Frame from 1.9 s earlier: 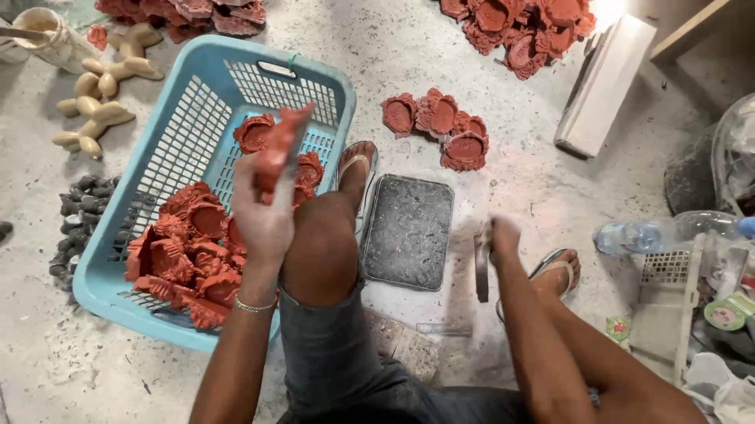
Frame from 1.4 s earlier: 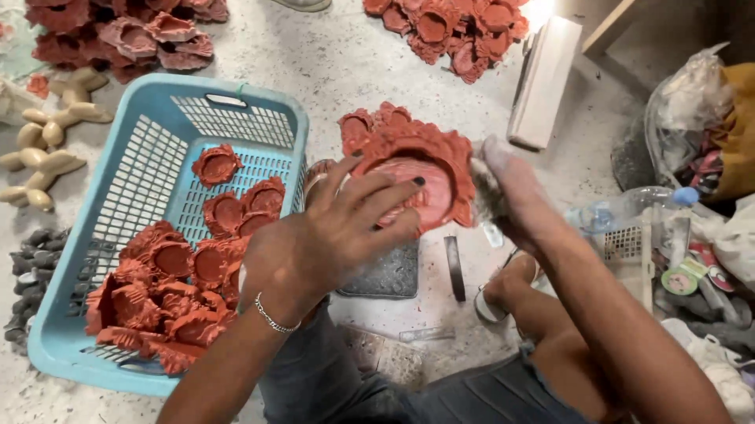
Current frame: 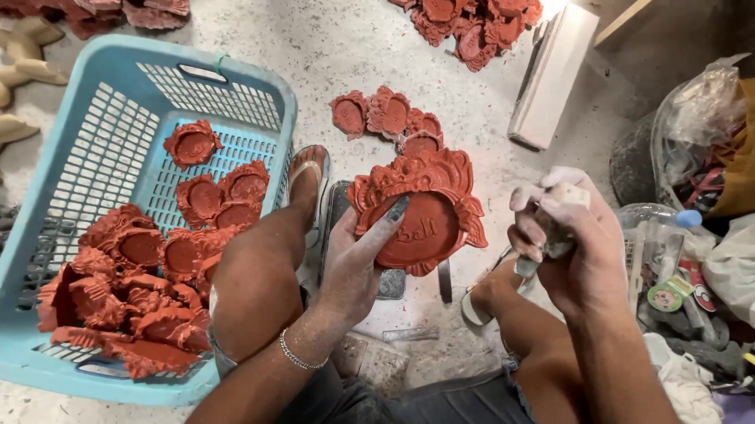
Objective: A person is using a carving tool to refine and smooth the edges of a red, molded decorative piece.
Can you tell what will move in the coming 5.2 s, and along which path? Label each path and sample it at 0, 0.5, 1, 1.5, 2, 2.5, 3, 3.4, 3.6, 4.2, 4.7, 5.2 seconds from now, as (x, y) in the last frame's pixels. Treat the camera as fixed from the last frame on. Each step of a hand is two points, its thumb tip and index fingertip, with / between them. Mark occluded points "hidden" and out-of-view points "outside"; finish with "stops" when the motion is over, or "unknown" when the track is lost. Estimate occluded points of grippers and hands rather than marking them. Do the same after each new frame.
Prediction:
red molded ornamental dish: (416, 210) (406, 208) (395, 206) (387, 209) (383, 208) (377, 207) (379, 212) (379, 212) (381, 212) (379, 215) (380, 213) (384, 210)
carving knife with whitish handle: (552, 226) (534, 226) (565, 243) (546, 244) (554, 257) (521, 257) (528, 268) (515, 263) (551, 281) (531, 261) (554, 273) (512, 253)
left hand: (396, 212)/(395, 191) (387, 209)/(387, 190) (372, 204)/(365, 182) (369, 211)/(351, 179) (366, 209)/(348, 179) (358, 210)/(341, 182) (363, 220)/(333, 190) (362, 221)/(337, 189) (361, 220)/(336, 189) (359, 218)/(336, 184) (362, 216)/(335, 182) (367, 228)/(322, 179)
right hand: (545, 205)/(545, 186) (525, 219)/(520, 194) (542, 252)/(559, 194) (557, 258)/(574, 227) (549, 265)/(558, 231) (540, 278)/(559, 246) (515, 282)/(538, 254) (532, 284)/(555, 256) (528, 284)/(545, 255) (527, 280)/(540, 249) (538, 288)/(557, 259) (538, 237)/(527, 230)

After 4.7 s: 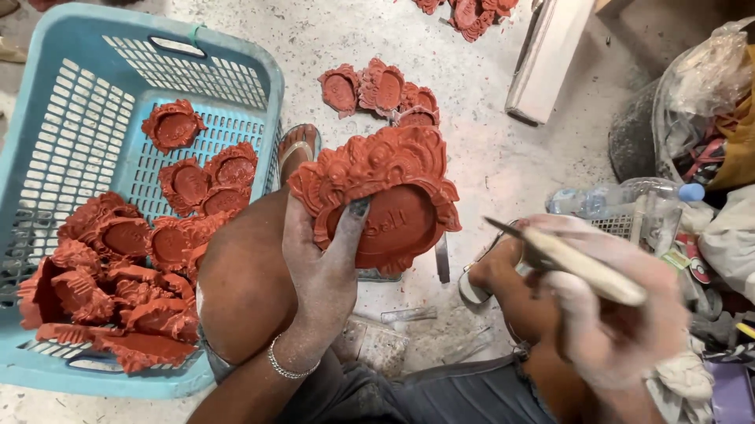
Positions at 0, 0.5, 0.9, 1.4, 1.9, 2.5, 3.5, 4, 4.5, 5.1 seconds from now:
red molded ornamental dish: (377, 198) (382, 195) (420, 217) (446, 245) (428, 221) (443, 213) (394, 202) (378, 198) stops
carving knife with whitish handle: (569, 260) (521, 238) (493, 260) (502, 283) (453, 305) (500, 288) (541, 266) (502, 275) (540, 296) (527, 288)
left hand: (359, 202)/(327, 165) (365, 216)/(313, 163) (395, 254)/(369, 207) (460, 274)/(427, 201) (402, 219)/(386, 193) (440, 259)/(440, 212) (403, 221)/(392, 186) (385, 223)/(373, 192) (383, 224)/(373, 194) (381, 216)/(366, 179)
right hand: (552, 276)/(572, 245) (549, 220)/(537, 212) (459, 252)/(453, 224) (470, 274)/(471, 248) (448, 291)/(443, 278) (477, 264)/(483, 260) (544, 279)/(584, 250) (499, 292)/(524, 260) (535, 314)/(563, 301) (503, 295)/(535, 267)

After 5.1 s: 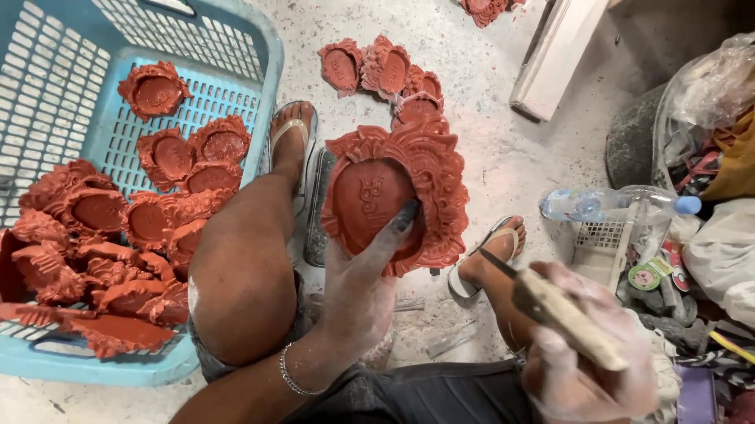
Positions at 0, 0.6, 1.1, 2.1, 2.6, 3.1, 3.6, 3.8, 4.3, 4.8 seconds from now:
red molded ornamental dish: (395, 198) (415, 215) (434, 227) (449, 241) (458, 246) (462, 251) (464, 254) (473, 261) (466, 254) (471, 264)
carving knife with whitish handle: (557, 310) (550, 358) (613, 322) (659, 303) (651, 296) (669, 309) (685, 300) (676, 283) (652, 289) (680, 281)
left hand: (405, 221)/(386, 176) (407, 229)/(423, 210) (418, 239)/(437, 223) (439, 246)/(454, 222) (461, 257)/(449, 215) (462, 263)/(450, 217) (465, 269)/(455, 221) (462, 275)/(451, 212) (458, 271)/(444, 203) (465, 277)/(457, 230)
right hand: (530, 315)/(565, 288) (532, 311)/(517, 282) (578, 352)/(647, 340) (661, 326)/(721, 313) (667, 326)/(712, 300) (659, 330)/(696, 307) (686, 333)/(712, 294) (695, 309)/(706, 275) (673, 312)/(694, 290) (688, 304)/(703, 276)

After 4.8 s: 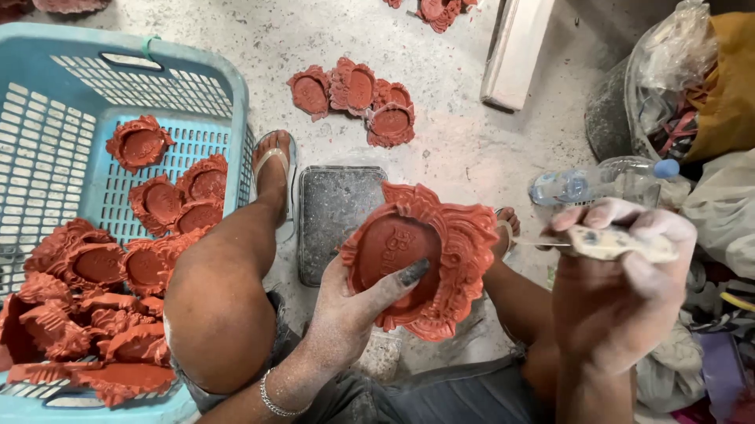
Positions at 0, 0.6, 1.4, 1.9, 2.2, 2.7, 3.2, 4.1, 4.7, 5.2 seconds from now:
red molded ornamental dish: (419, 259) (432, 271) (409, 254) (408, 255) (409, 254) (396, 245) (395, 244) (392, 241) (387, 236) (388, 236)
carving knife with whitish handle: (605, 244) (607, 248) (599, 251) (570, 271) (560, 263) (556, 294) (553, 286) (550, 285) (548, 289) (526, 301)
left hand: (410, 272)/(405, 229) (425, 283)/(412, 221) (402, 262)/(401, 225) (401, 257)/(406, 226) (398, 252)/(406, 226) (389, 247)/(395, 217) (386, 245)/(393, 217) (380, 246)/(391, 220) (377, 243)/(385, 215) (376, 242)/(386, 215)
right hand: (612, 264)/(627, 235) (622, 263)/(624, 240) (614, 267)/(618, 241) (591, 286)/(602, 260) (578, 274)/(585, 249) (577, 310)/(586, 286) (564, 301)/(570, 278) (557, 304)/(561, 279) (565, 304)/(566, 280) (537, 315)/(542, 291)

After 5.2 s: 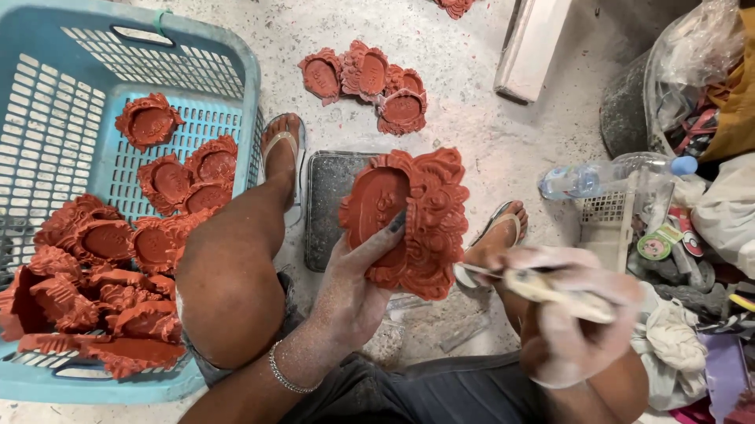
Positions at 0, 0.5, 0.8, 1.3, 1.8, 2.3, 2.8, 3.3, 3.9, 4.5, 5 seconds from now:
red molded ornamental dish: (403, 223) (432, 243) (452, 263) (457, 270) (441, 259) (434, 262) (441, 264) stops
carving knife with whitish handle: (546, 291) (602, 268) (660, 284) (667, 298) (668, 300) (654, 312) (669, 276) (667, 311) (717, 327) (679, 286) (675, 306)
left hand: (392, 227)/(402, 201) (424, 255)/(410, 224) (437, 271)/(412, 274) (438, 278)/(424, 275) (435, 269)/(422, 246) (433, 271)/(423, 231) (437, 275)/(423, 239) (436, 280)/(416, 267) (436, 278)/(430, 255) (439, 276)/(425, 226) (442, 280)/(427, 229)
right hand: (558, 305)/(563, 282) (628, 262)/(644, 236) (667, 290)/(725, 261) (667, 302)/(722, 287) (653, 297)/(697, 291) (716, 323)/(708, 285) (642, 278)/(737, 267) (594, 302)/(664, 292) (675, 324)/outside (686, 303)/(724, 278) (659, 309)/(714, 303)

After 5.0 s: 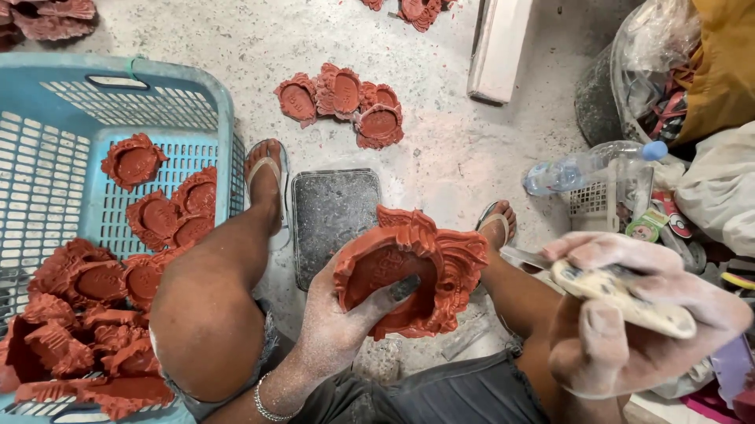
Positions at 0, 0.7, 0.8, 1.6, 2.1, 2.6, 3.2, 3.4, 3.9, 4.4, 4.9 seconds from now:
red molded ornamental dish: (409, 273) (410, 274) (407, 273) (412, 284) (413, 283) (406, 278) (411, 285) (416, 288) (409, 286) stops
carving knife with whitish handle: (606, 293) (631, 290) (586, 276) (625, 271) (591, 268) (597, 263) (591, 288) (596, 289) (591, 285) (622, 280) (607, 280)
left hand: (404, 288)/(390, 239) (404, 287)/(393, 241) (405, 286)/(394, 241) (404, 291)/(395, 239) (410, 294)/(402, 241) (401, 284)/(398, 244) (407, 291)/(402, 247) (410, 296)/(403, 248) (403, 298)/(395, 250) stops
right hand: (592, 298)/(641, 286) (610, 293)/(650, 276) (611, 293)/(651, 273) (623, 286)/(651, 260) (610, 281)/(640, 258) (619, 269)/(629, 249) (627, 296)/(644, 277) (640, 300)/(642, 277) (613, 299)/(622, 263) (657, 293)/(659, 256) (632, 299)/(637, 259)

